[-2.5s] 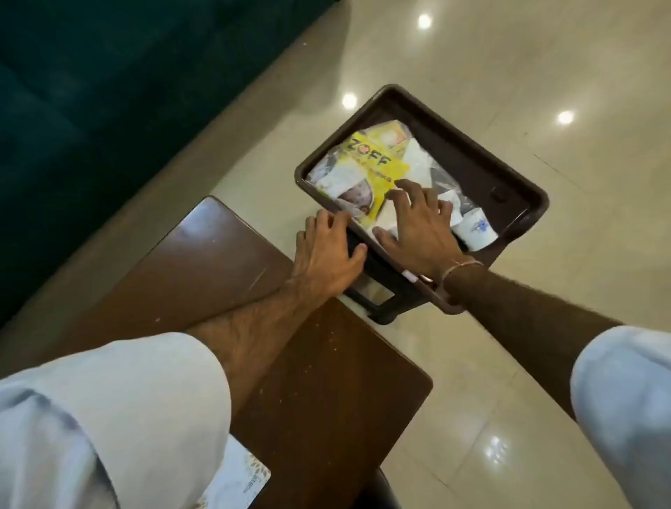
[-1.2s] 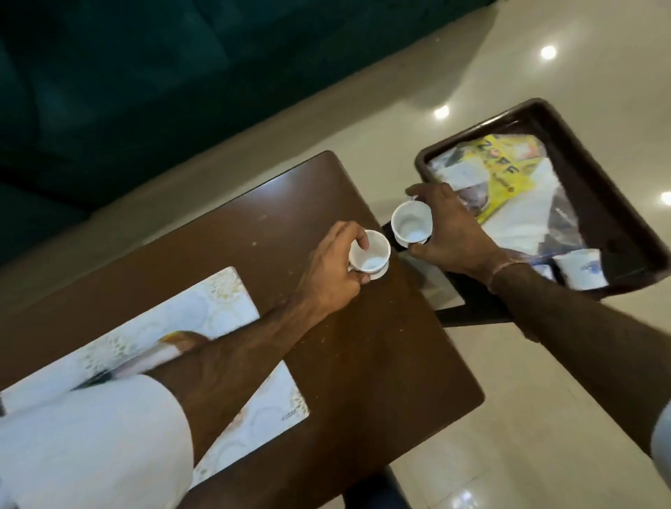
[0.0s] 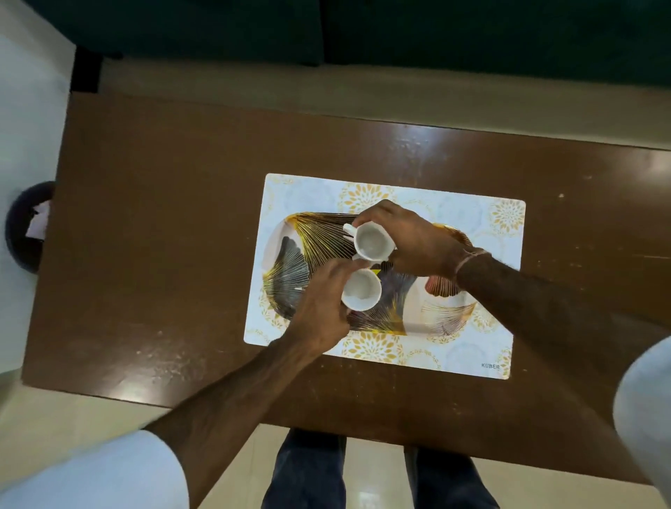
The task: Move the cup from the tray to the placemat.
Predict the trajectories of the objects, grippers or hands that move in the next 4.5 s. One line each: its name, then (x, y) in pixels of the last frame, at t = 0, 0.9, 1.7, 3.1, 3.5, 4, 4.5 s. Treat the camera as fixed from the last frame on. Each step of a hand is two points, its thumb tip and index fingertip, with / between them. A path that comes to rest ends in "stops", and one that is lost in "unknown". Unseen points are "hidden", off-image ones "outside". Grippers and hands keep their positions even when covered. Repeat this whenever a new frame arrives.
white cup with blue flower print: (362, 290) (347, 289) hidden hidden (345, 284) stops
white cup with blue flower print: (372, 241) (352, 246) stops
white cup with blue flower print: outside outside outside outside outside (452, 309) (408, 300)
white cup with blue flower print: outside outside outside outside outside (534, 274) (423, 254)
left hand: (349, 316)/(364, 263) (368, 297)/(329, 248) (669, 297)/(670, 252) outside outside (491, 315)/(445, 292) (429, 301)/(387, 295)
right hand: (374, 264)/(357, 223) (362, 272)/(348, 217) outside outside outside (494, 284)/(523, 249) (394, 273)/(425, 237)

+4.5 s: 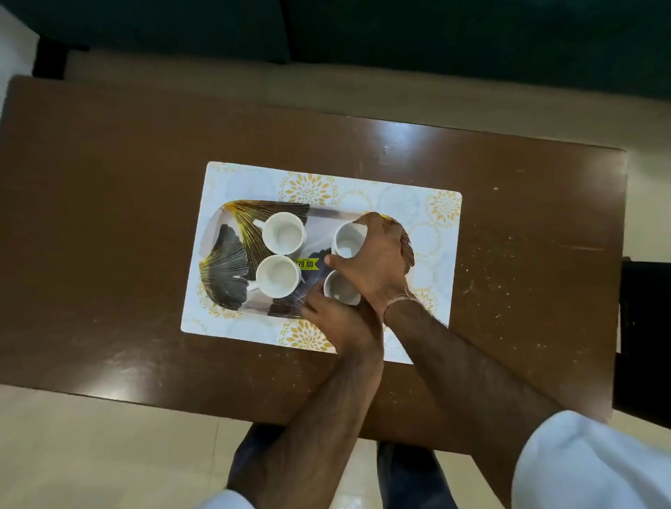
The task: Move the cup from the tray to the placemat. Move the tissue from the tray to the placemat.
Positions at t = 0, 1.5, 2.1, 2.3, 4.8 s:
white cup with blue flower print: (342, 288) (320, 279) stops
white cup with blue flower print: (350, 240) (325, 236) stops
left hand: (360, 288)/(321, 282) (266, 234)/(269, 214) (377, 223)/(380, 194) (469, 238)/(470, 210) outside
right hand: (325, 260)/(358, 225) (334, 229)/(338, 215) (416, 226)/(428, 210) (501, 242)/(513, 229) outside

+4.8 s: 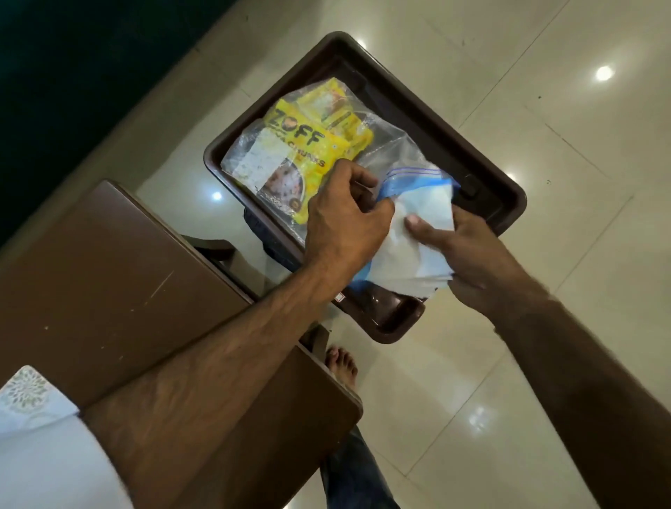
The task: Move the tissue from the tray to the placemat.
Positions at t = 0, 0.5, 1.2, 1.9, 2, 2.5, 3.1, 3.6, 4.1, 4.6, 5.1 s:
folded white tissues: (411, 241) (352, 333) (222, 410) (194, 426) (164, 426) outside outside outside outside outside (96, 506)
clear zip bag with blue seal: (341, 168) (327, 176) stops
left hand: (392, 199)/(371, 184) (353, 329)/(383, 309) (237, 411)/(255, 342) (170, 441)/(198, 389) (134, 447)/(164, 406) outside outside outside outside outside outside
right hand: (407, 218)/(404, 209) (347, 295)/(378, 225) (178, 366)/(202, 323) (193, 369)/(176, 342) (157, 373)/(150, 349) outside/(33, 491) outside outside (52, 501)/outside outside outside

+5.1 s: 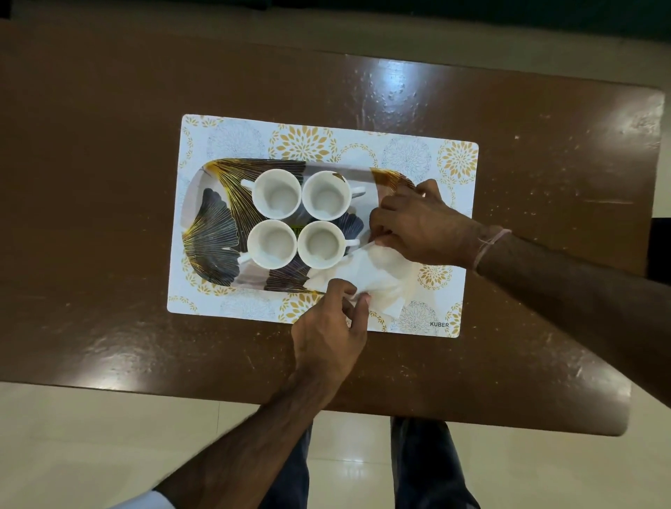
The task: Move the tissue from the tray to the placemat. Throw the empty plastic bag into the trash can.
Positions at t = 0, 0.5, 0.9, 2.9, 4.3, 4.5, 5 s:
folded white tissues: (375, 275) (365, 251) (365, 251) hidden hidden hidden hidden
left hand: (365, 296)/(352, 291) (457, 267)/(446, 229) (635, 254)/(637, 222) outside unknown
right hand: (378, 235)/(377, 228) (455, 208)/(452, 192) outside outside unknown

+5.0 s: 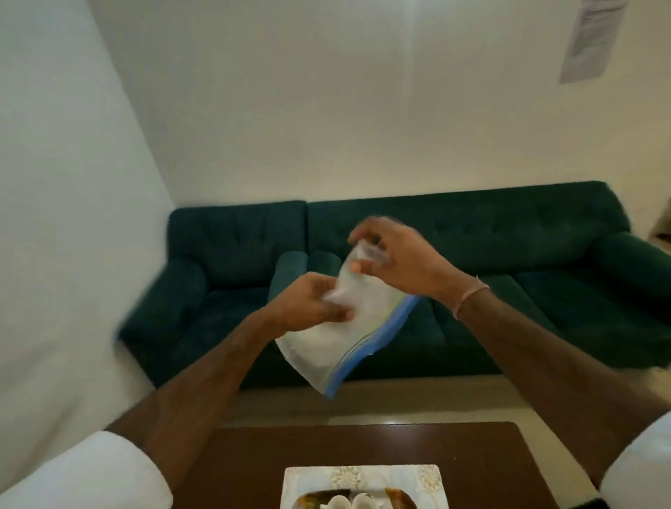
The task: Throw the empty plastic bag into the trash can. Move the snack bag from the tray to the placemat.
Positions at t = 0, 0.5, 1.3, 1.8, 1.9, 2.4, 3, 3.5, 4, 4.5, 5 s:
clear zip bag with blue seal: (349, 323) (191, 362) (18, 500) outside outside outside outside outside hidden hidden hidden
left hand: (353, 313)/(353, 301) (176, 366)/(180, 341) outside outside outside outside (57, 485)/(59, 460) (22, 373)/(15, 343) (53, 272)/(32, 228) (205, 307)/(201, 265) (380, 396)/(378, 359)
right hand: (352, 269)/(354, 243) (202, 365)/(197, 331) outside/(27, 505) outside outside outside (72, 480)/(82, 455) (47, 363)/(61, 332) (96, 256)/(110, 214) (252, 295)/(268, 263) (440, 401)/(452, 378)

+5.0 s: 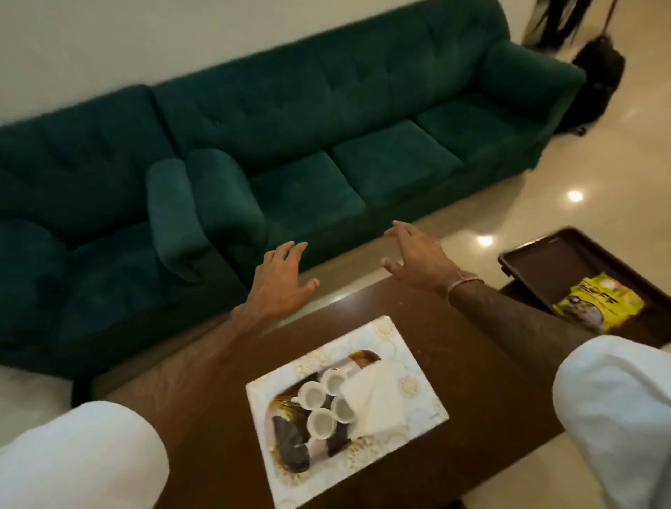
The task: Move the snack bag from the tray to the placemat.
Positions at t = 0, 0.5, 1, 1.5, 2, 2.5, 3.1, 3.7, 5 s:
yellow ZOFF soya chunks packet: (594, 309) (594, 309) (594, 307) (599, 317) (612, 305) (504, 292) (399, 325) (389, 372) (379, 383)
yellow ZOFF soya chunks packet: (616, 290) (616, 290) (616, 290) (624, 293) (563, 260) (471, 292) (358, 343) (259, 442) (289, 435)
left hand: (316, 279)/(301, 241) (503, 305)/(494, 286) (593, 288)/(582, 284) (609, 292)/(602, 289) (561, 258)/(561, 256) (454, 274)/(474, 281) (366, 350)/(361, 342) (260, 446)/(258, 443) (297, 435)/(287, 413)
right hand: (382, 258)/(388, 229) (559, 299)/(568, 289) (594, 312)/(618, 322) (597, 322)/(597, 322) (608, 309)/(602, 300) (516, 295)/(495, 291) (401, 326)/(385, 327) (386, 376)/(379, 373) (371, 393)/(364, 373)

